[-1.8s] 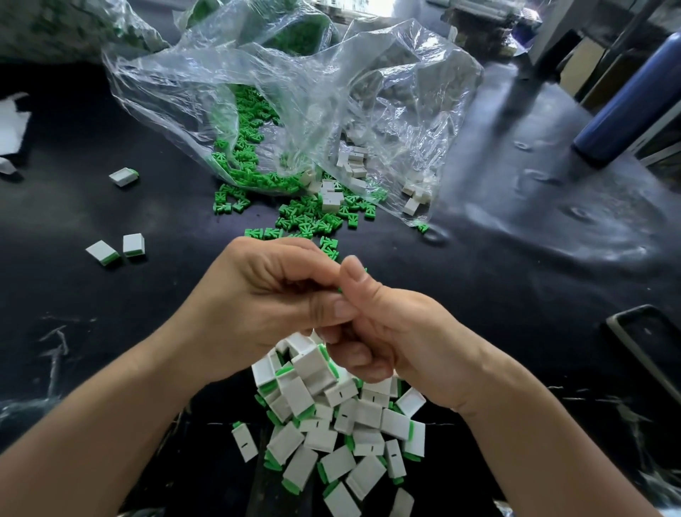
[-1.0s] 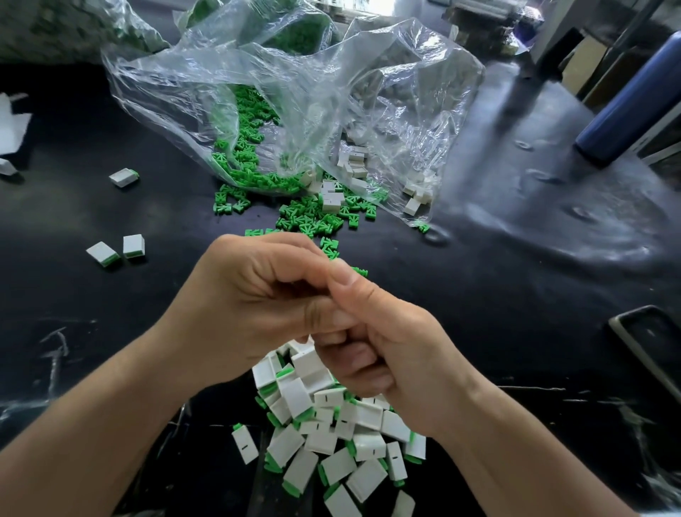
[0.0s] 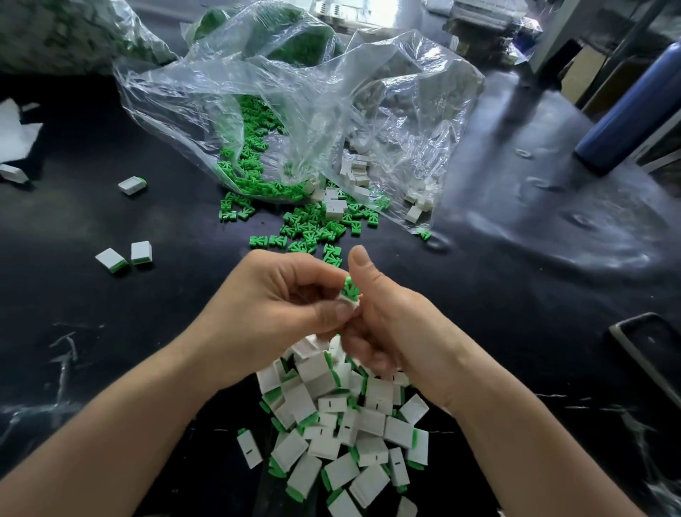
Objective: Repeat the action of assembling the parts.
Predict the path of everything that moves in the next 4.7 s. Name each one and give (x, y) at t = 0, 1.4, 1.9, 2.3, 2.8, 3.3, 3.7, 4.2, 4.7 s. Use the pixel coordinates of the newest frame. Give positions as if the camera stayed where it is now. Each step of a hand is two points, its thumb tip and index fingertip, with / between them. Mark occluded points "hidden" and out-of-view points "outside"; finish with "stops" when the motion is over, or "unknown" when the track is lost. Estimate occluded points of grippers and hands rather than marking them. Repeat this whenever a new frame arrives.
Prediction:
white plastic housing: (348, 300) (330, 287) (331, 280) (334, 284) (337, 283) (333, 275) (335, 287) (332, 283) (339, 281)
green plastic clip: (350, 288) hidden (357, 259) (344, 278) (346, 281) (343, 275) (346, 288) (343, 284) (348, 278)
left hand: (360, 319)/(371, 297) (335, 301)/(342, 285) (343, 302)/(345, 286) (346, 302)/(346, 285) (347, 291)/(360, 286) (344, 283)/(357, 280) (350, 295)/(359, 296) (344, 291)/(352, 294) (344, 295)/(363, 284)
right hand: (354, 248)/(324, 338) (343, 279)/(339, 278) (352, 260)/(353, 244) (338, 274)/(342, 261) (339, 279)/(344, 274) (340, 282)/(347, 283) (346, 291)/(343, 294) (341, 281)/(350, 303) (346, 265)/(352, 301)

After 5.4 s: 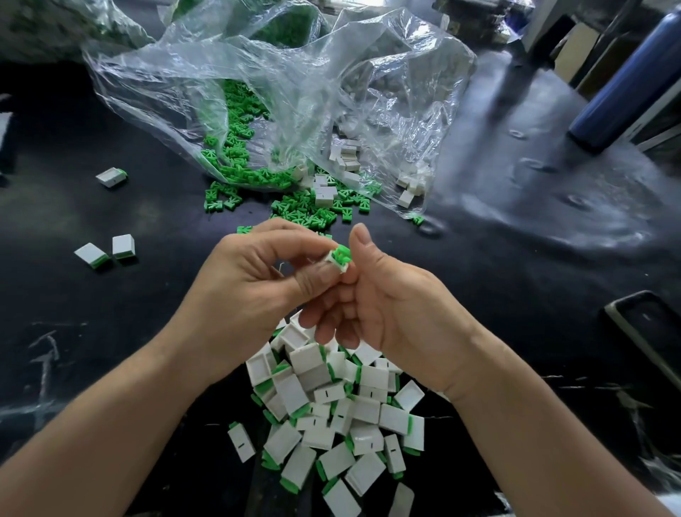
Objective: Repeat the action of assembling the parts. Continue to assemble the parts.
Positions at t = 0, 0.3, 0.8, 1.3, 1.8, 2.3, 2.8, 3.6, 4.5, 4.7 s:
white plastic housing: (335, 262) (329, 267) (331, 269) (334, 272) (337, 274) (330, 285) hidden hidden hidden hidden
green plastic clip: (342, 255) (331, 260) (330, 266) (333, 263) (336, 261) (328, 276) hidden hidden hidden hidden
left hand: (350, 281)/(355, 260) (346, 280)/(357, 262) (344, 282)/(359, 272) (350, 276)/(365, 263) (334, 271)/(361, 260) (325, 290)/(353, 278) (317, 292)/(348, 288) (395, 320)/(367, 328) (306, 263)/(312, 261) (307, 265)/(315, 263)
right hand: (346, 225)/(301, 302) (330, 238)/(301, 306) (335, 246)/(296, 301) (337, 247)/(293, 305) (343, 245)/(307, 296) (328, 263)/(299, 305) (321, 261)/(303, 299) (396, 223)/(398, 248) (323, 194)/(316, 177) (302, 177)/(313, 158)

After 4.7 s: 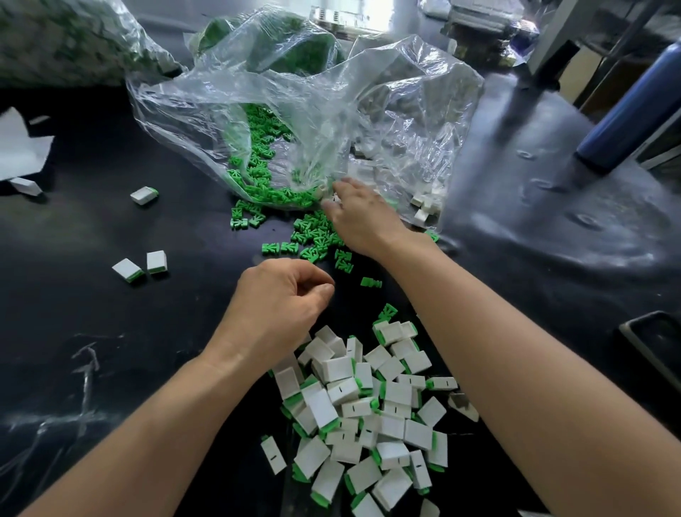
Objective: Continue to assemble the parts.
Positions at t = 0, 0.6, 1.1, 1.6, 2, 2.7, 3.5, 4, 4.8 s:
white plastic housing: hidden hidden (380, 272) (369, 269) (343, 283) (349, 283) (350, 282) (349, 289) (343, 286)
green plastic clip: hidden hidden hidden hidden (403, 280) (394, 281) (363, 275) (361, 284) (348, 282)
left hand: (330, 282)/(338, 280) (334, 284)/(340, 286) (337, 287)/(343, 288) (350, 292)/(356, 241) (347, 290)/(350, 278) (357, 298)/(360, 280) (361, 293)/(360, 281) (360, 299)/(362, 293) (358, 293)/(359, 282)
right hand: (323, 196)/(332, 178) (341, 235)/(333, 217) (379, 252)/(372, 237) (362, 266)/(368, 256) (396, 260)/(398, 260) (381, 287)/(389, 280) (359, 272)/(354, 267) (361, 282)/(366, 284) (349, 284)/(343, 280)

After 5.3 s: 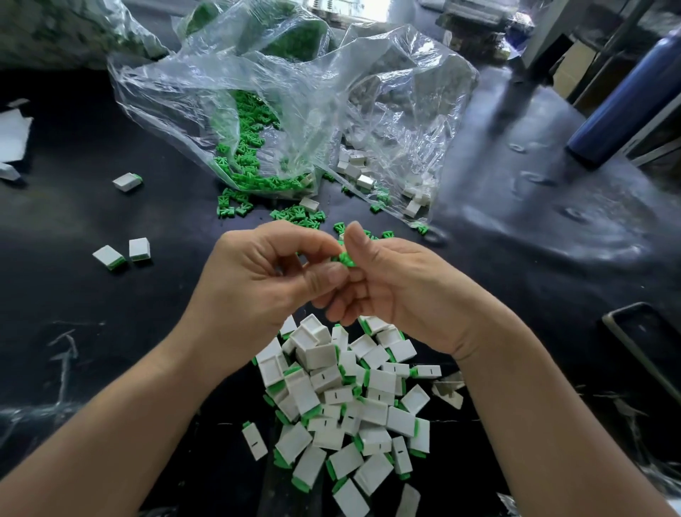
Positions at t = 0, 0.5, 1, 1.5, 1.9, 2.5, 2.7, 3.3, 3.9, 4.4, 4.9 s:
white plastic housing: hidden hidden hidden hidden hidden (330, 275) (327, 281) (341, 305) (357, 332) (348, 358) (348, 358)
green plastic clip: (346, 259) (335, 263) (331, 263) (338, 260) (328, 261) (329, 261) (334, 269) (351, 294) (368, 319) (349, 374) (349, 374)
white plastic housing: hidden hidden hidden hidden hidden hidden hidden hidden (364, 253) (360, 253) (336, 266)
left hand: (360, 282)/(349, 252) (343, 279)/(346, 260) (347, 279)/(346, 265) (346, 279)/(351, 260) (343, 281)/(350, 262) (330, 278)/(346, 266) (327, 278)/(355, 273) (321, 279)/(349, 276) (377, 328)/(382, 309) (385, 314)/(392, 305) (360, 281)/(360, 232)
right hand: (342, 234)/(313, 290) (322, 230)/(309, 298) (319, 232)/(291, 309) (332, 220)/(288, 280) (327, 232)/(288, 292) (311, 237)/(302, 300) (314, 252)/(298, 300) (308, 246)/(279, 270) (374, 230)/(377, 246) (358, 253)/(339, 228) (337, 264)/(323, 260)

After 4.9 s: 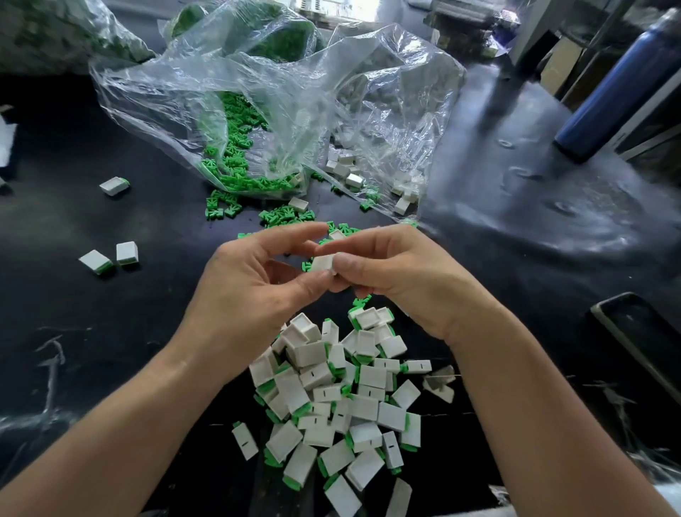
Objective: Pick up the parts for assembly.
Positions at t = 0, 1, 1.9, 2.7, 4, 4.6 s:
white plastic housing: (323, 264) (307, 256) (309, 258) (315, 259) (313, 269) (317, 259)
green plastic clip: hidden (343, 274) (354, 237) (323, 244) (323, 267) (328, 251)
left hand: (346, 277)/(346, 229) (322, 264)/(332, 237) (326, 274)/(332, 249) (335, 275)/(330, 260) (330, 276)/(336, 271) (332, 272)/(331, 248)
right hand: (325, 262)/(311, 258) (337, 269)/(332, 261) (338, 245)/(341, 236) (318, 251)/(318, 238) (323, 268)/(328, 270) (335, 220)/(335, 254)

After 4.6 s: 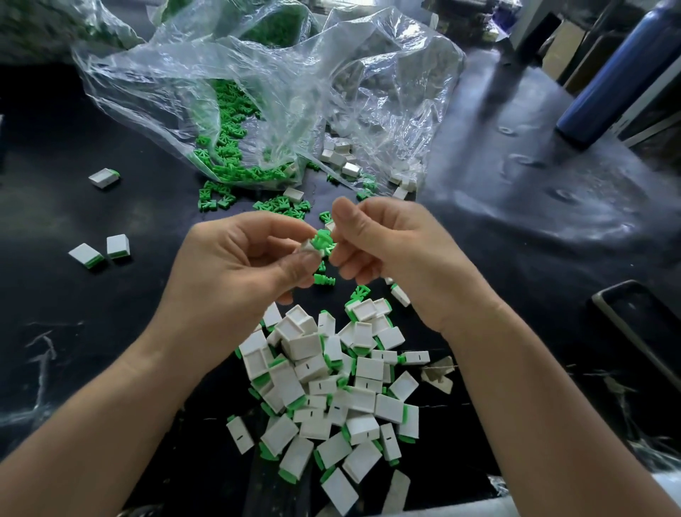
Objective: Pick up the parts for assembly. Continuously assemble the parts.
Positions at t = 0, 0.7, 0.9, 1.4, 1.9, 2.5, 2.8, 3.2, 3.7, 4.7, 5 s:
white plastic housing: (310, 248) (320, 254) (317, 255) (316, 258) (314, 262) hidden hidden hidden (305, 265) (326, 388) (326, 388)
green plastic clip: (321, 240) (319, 245) (320, 247) (313, 247) (314, 248) hidden hidden hidden hidden (339, 394) (339, 394)
white plastic housing: hidden hidden hidden (354, 235) (354, 235) (354, 235) (354, 235) (354, 235) (354, 235) (357, 243) (326, 250)
left hand: (325, 261)/(324, 237) (328, 269)/(341, 239) (321, 267)/(329, 237) (324, 261)/(332, 237) (317, 267)/(335, 242) (301, 264)/(322, 263) (294, 271)/(314, 268) (293, 273)/(305, 274) (303, 260)/(319, 262) (334, 266)/(339, 276) (323, 261)/(321, 227)
right hand: (328, 207)/(329, 244) (314, 217)/(286, 288) (317, 218)/(298, 289) (303, 221)/(294, 280) (309, 223)/(281, 291) (288, 231)/(291, 283) (287, 233)/(290, 286) (281, 235)/(290, 294) (291, 222)/(292, 291) (360, 233)/(360, 226) (319, 248)/(321, 243)

